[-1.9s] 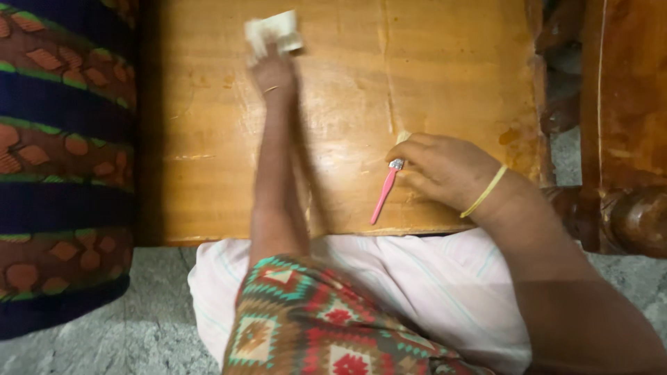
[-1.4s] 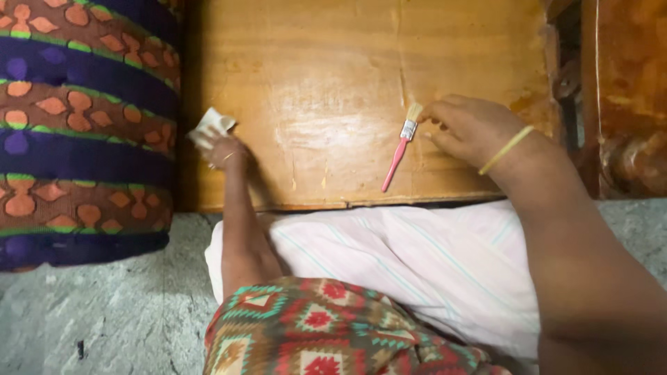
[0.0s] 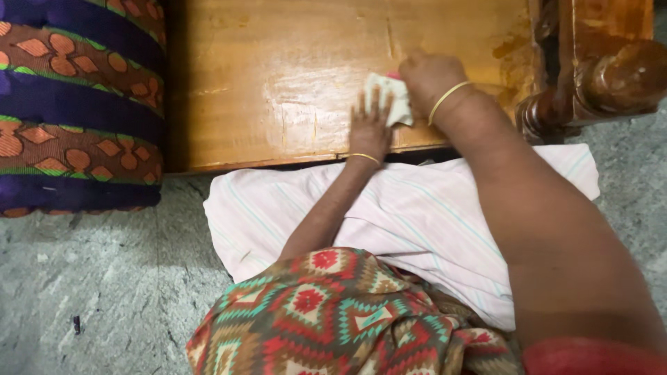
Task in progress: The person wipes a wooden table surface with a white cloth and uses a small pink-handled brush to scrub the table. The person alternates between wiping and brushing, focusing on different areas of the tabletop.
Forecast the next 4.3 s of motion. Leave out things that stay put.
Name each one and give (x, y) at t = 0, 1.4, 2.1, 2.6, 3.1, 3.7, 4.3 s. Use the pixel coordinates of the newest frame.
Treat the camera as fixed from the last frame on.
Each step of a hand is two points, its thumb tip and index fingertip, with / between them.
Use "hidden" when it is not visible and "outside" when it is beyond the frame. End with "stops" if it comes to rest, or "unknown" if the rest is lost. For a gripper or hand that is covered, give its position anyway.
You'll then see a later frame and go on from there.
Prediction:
white cloth: (385, 99) (232, 133) (432, 107) (319, 56) (369, 68) (386, 64) (383, 90)
pink-handled brush: (396, 75) hidden hidden hidden hidden hidden (459, 30)
left hand: (392, 126)/(390, 90) (237, 134)/(231, 129) (425, 115)/(431, 110) (326, 74)/(320, 64) (366, 98)/(371, 99) (378, 83)/(380, 69) (376, 108)/(381, 89)

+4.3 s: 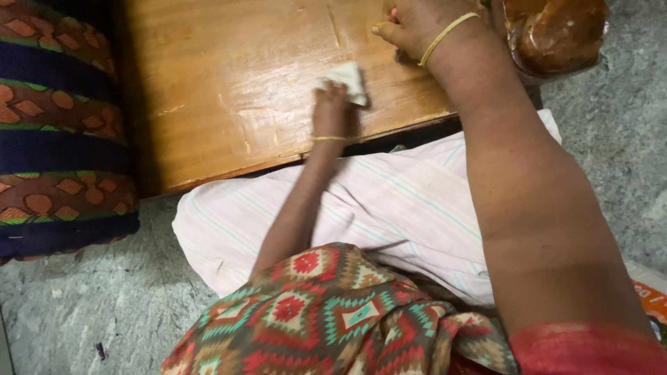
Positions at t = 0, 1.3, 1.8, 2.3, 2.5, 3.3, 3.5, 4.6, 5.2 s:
white cloth: (344, 84) (398, 104) (336, 133) (327, 102) (314, 66) outside outside outside outside
pink-handled brush: (394, 14) hidden hidden hidden (396, 22) (381, 103) (374, 113) (413, 20) (427, 21)
left hand: (341, 104)/(342, 84) (392, 125)/(400, 109) (338, 148)/(339, 137) (333, 121)/(325, 106) (322, 81)/(313, 70) outside outside outside outside

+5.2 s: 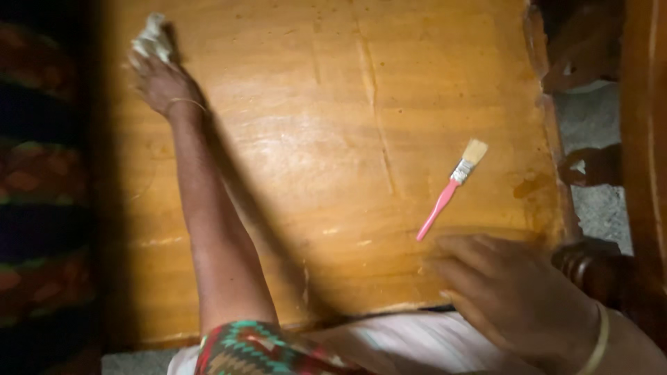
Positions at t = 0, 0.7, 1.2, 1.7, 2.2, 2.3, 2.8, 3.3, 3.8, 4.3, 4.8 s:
white cloth: (153, 42) (513, 4) (295, 42) (321, 177) (360, 246) (363, 239) (352, 252) (375, 258) (366, 240) (347, 249) (392, 265)
left hand: (170, 64)/(143, 45) (504, 12)/outside (304, 78)/(287, 47) (326, 216)/(319, 201) (345, 239)/(350, 217) (343, 235)/(345, 215) (315, 240)/(307, 217) (315, 245)/(306, 220) (355, 256)/(359, 225) (313, 243)/(347, 218) (372, 246)/(324, 204)
right hand: (454, 299)/(428, 264) (446, 274)/(422, 237) (469, 304)/(450, 277) (414, 284)/(406, 261) (369, 267)/(367, 227) (374, 263)/(373, 231) (370, 269)/(360, 244) (388, 239)/(373, 204) (402, 237)/(391, 199) (383, 256)/(390, 237) (404, 236)/(409, 221)

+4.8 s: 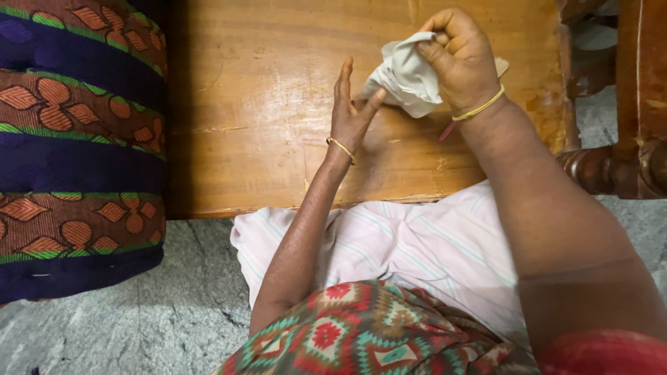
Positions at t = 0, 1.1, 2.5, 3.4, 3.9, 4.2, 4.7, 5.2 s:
white cloth: (404, 75) (389, 107) (373, 91) (371, 167) (400, 71) (358, 162) (430, 51) (411, 58)
left hand: (383, 96)/(347, 62) (369, 102)/(370, 84) (377, 103)/(376, 92) (371, 105)/(357, 84) (372, 105)/(362, 87) (372, 104)/(363, 86) (374, 107)/(365, 89) (357, 97)/(351, 79)
right hand: (418, 44)/(424, 31) (396, 98)/(396, 80) (381, 75)/(373, 64) (372, 166)/(357, 159) (412, 89)/(407, 77) (353, 190)/(355, 178) (426, 76)/(419, 54) (383, 108)/(379, 104)

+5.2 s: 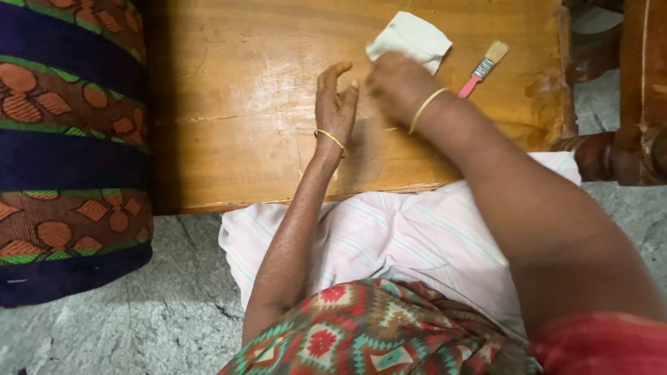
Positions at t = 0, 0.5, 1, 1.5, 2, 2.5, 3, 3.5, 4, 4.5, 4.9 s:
white cloth: (410, 43) (393, 62) (385, 100) (374, 90) (352, 151) (416, 55) (397, 61) (368, 143) (425, 87) (382, 168) (422, 100)
left hand: (354, 84)/(347, 64) (362, 91)/(354, 71) (373, 99)/(366, 83) (354, 83)/(345, 66) (347, 79)/(342, 63) (363, 119)/(356, 86) (359, 126)/(348, 92) (350, 124)/(349, 97) (350, 129)/(350, 101) (349, 125)/(349, 102) (347, 124)/(351, 100)
right hand: (380, 95)/(375, 91) (394, 87)/(388, 85) (402, 73)/(392, 68) (390, 91)/(379, 68) (369, 158)/(357, 152) (426, 72)/(423, 56) (417, 70)/(406, 59) (386, 151)/(376, 146) (445, 95)/(436, 85) (401, 171)/(387, 165) (439, 105)/(434, 98)

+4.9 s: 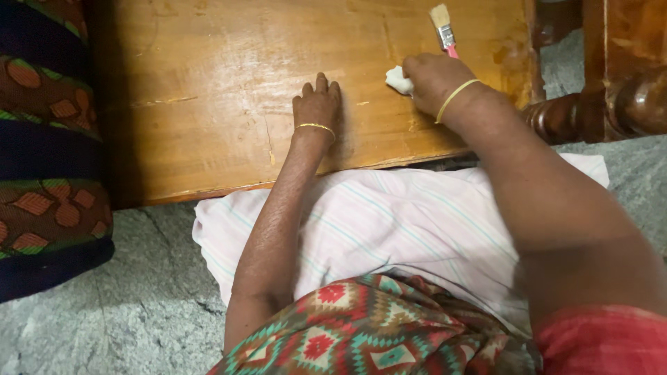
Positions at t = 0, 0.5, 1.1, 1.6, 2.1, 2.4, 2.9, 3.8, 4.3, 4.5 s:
white cloth: (400, 80) (342, 114) (330, 99) (345, 81) (302, 45) (350, 10) outside (370, 15) (357, 64) (382, 23)
left hand: (326, 110)/(329, 85) (324, 100)/(326, 76) (311, 89)/(310, 59) (313, 109)/(313, 86) (316, 102)/(316, 77) (317, 100)/(316, 76) (320, 98)/(320, 73) (317, 94)/(317, 63) stops
right hand: (417, 85)/(412, 78) (357, 118)/(347, 107) (339, 107)/(334, 94) (366, 84)/(355, 75) (324, 73)/(308, 58) (364, 30)/(355, 9) (414, 1)/outside (384, 44)/(381, 36) (384, 75)/(367, 61) (400, 30)/(391, 21)

